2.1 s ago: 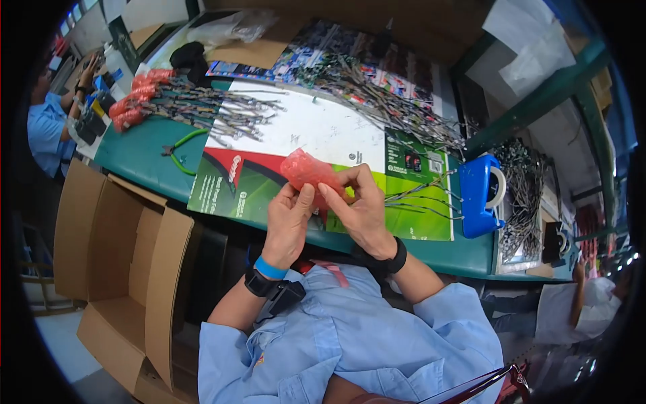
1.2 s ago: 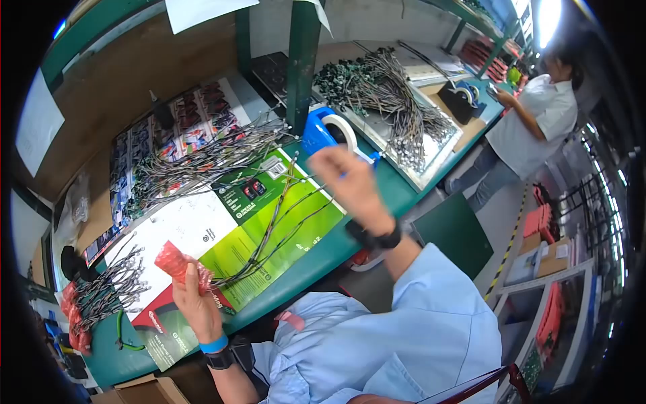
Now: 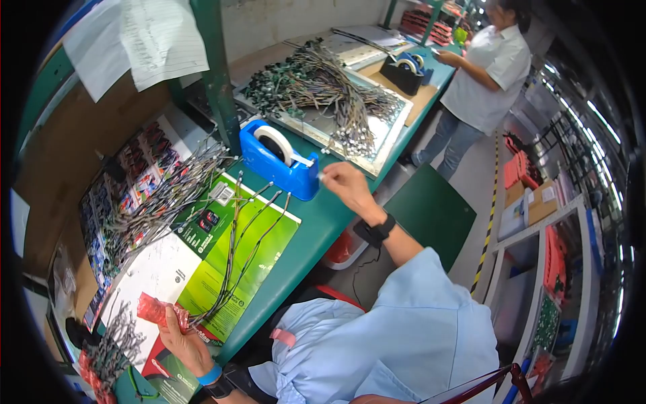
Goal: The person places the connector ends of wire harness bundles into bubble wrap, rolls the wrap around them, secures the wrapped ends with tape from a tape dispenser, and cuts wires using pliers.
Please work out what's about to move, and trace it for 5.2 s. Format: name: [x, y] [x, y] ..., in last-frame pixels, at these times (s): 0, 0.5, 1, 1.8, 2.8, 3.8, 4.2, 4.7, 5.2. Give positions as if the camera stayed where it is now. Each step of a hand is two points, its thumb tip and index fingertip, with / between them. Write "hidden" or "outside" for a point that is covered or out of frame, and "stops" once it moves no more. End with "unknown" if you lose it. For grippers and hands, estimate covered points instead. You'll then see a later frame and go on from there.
wire harness bundle with pink wrapped end: [163, 312] [165, 316] [173, 315] [166, 324] [109, 324] [87, 365] [129, 392] [86, 378] hidden
strip of white tape: [322, 177] [187, 305] [179, 318] [169, 324] [103, 319] hidden hidden hidden hidden
left hand: [165, 309]/[168, 305] [175, 312]/[170, 308] [186, 313]/[173, 303] [150, 333]/[166, 301] [100, 335]/[96, 309] [84, 366]/[79, 351] [119, 385]/[123, 378] unknown
right hand: [323, 179]/[325, 178] [192, 301]/[157, 272] [181, 314]/[148, 289] [171, 310]/[163, 304] [241, 225]/[237, 218] [164, 255]/[171, 256] [173, 305]/[178, 310] [156, 312]/[152, 307] [192, 297]/[192, 297]

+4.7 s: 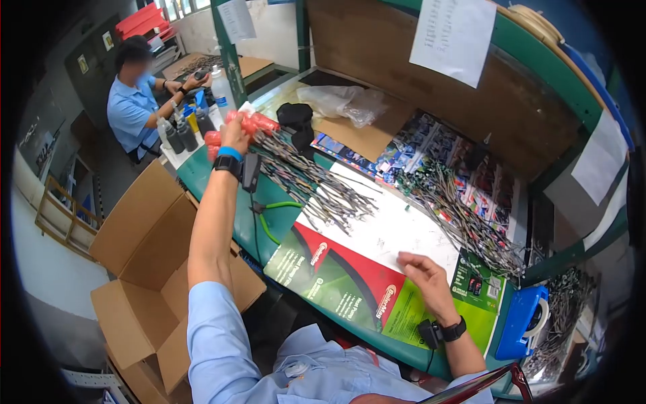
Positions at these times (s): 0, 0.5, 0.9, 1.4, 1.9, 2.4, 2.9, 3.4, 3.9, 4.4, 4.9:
wire harness bundle with pink wrapped end: [245, 124] [265, 129] hidden hidden hidden hidden hidden hidden hidden hidden hidden
green-handled cutting pliers: [271, 214] [271, 214] [274, 214] [322, 129] [348, 135] [347, 134] [359, 131] [356, 133] stops
pink bubble wrap sheet: hidden hidden hidden hidden hidden hidden hidden hidden hidden [486, 403] [447, 299]
left hand: [241, 114]/[241, 116] [288, 145]/[288, 131] [271, 219]/[268, 193] [307, 135]/[310, 118] [338, 144]/[340, 133] [348, 143]/[341, 129] [346, 142]/[347, 134] [387, 216]/[394, 186] [435, 306]/[446, 282] [462, 393]/[498, 366] [449, 292]/[451, 289]
right hand: [407, 268]/[403, 256] [438, 311]/[433, 306] [453, 332]/[451, 328] [453, 321]/[447, 321] [456, 317]/[450, 317] [468, 371]/[464, 367] [426, 401]/[424, 401] [437, 360]/[441, 360] [455, 356]/[456, 353] [497, 403]/[500, 400] [450, 348]/[485, 322]

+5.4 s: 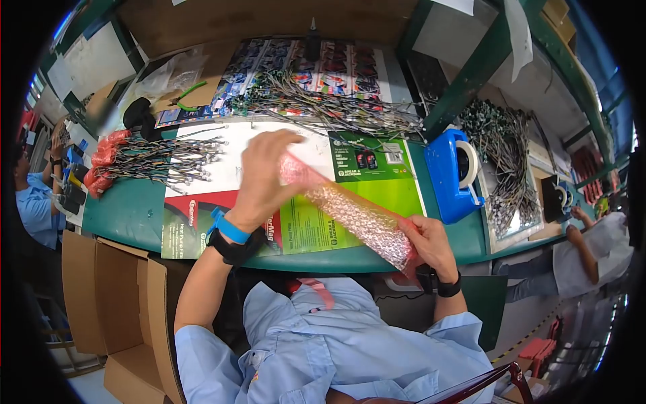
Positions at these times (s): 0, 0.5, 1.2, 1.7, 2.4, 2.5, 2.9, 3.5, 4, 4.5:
pink bubble wrap sheet: [350, 213] [332, 232] [287, 217] [292, 223] stops
wire harness with green circuit boards: hidden hidden hidden hidden hidden [338, 106] [355, 157] [351, 156] [371, 3] hidden
left hand: [308, 181]/[298, 150] [337, 218]/[330, 202] [291, 241]/[305, 183] [300, 258]/[304, 216] [310, 263]/[313, 219] [310, 262]/[311, 218] [309, 253]/[309, 216] [308, 255]/[303, 220] [315, 250]/[307, 219] [315, 251]/[306, 218]
right hand: [401, 223]/[400, 233] [381, 253]/[370, 264] [318, 266]/[316, 254] [368, 212]/[365, 199] [277, 96]/[278, 88] [289, 95]/[292, 92] [290, 189]/[295, 182] [281, 193]/[286, 182] [385, 8]/outside outside

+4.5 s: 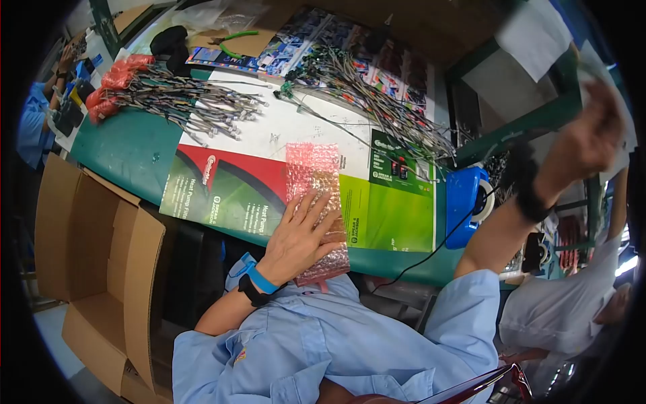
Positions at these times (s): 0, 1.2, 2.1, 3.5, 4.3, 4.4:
pink bubble wrap sheet: [316, 207] [316, 207] [316, 207] [313, 220] [314, 231] [307, 232]
wire harness with green circuit boards: hidden [371, 201] [373, 201] [384, 202] [390, 216] [390, 217]
left hand: [337, 246]/[337, 211] [285, 188]/[294, 157] [299, 189]/[298, 170] [305, 194]/[302, 176] stops
right hand: [584, 93]/[580, 82] [316, 181]/[318, 184] [313, 178]/[316, 171] [322, 164]/[314, 143] [322, 203]/[318, 195] [323, 211]/[316, 203]

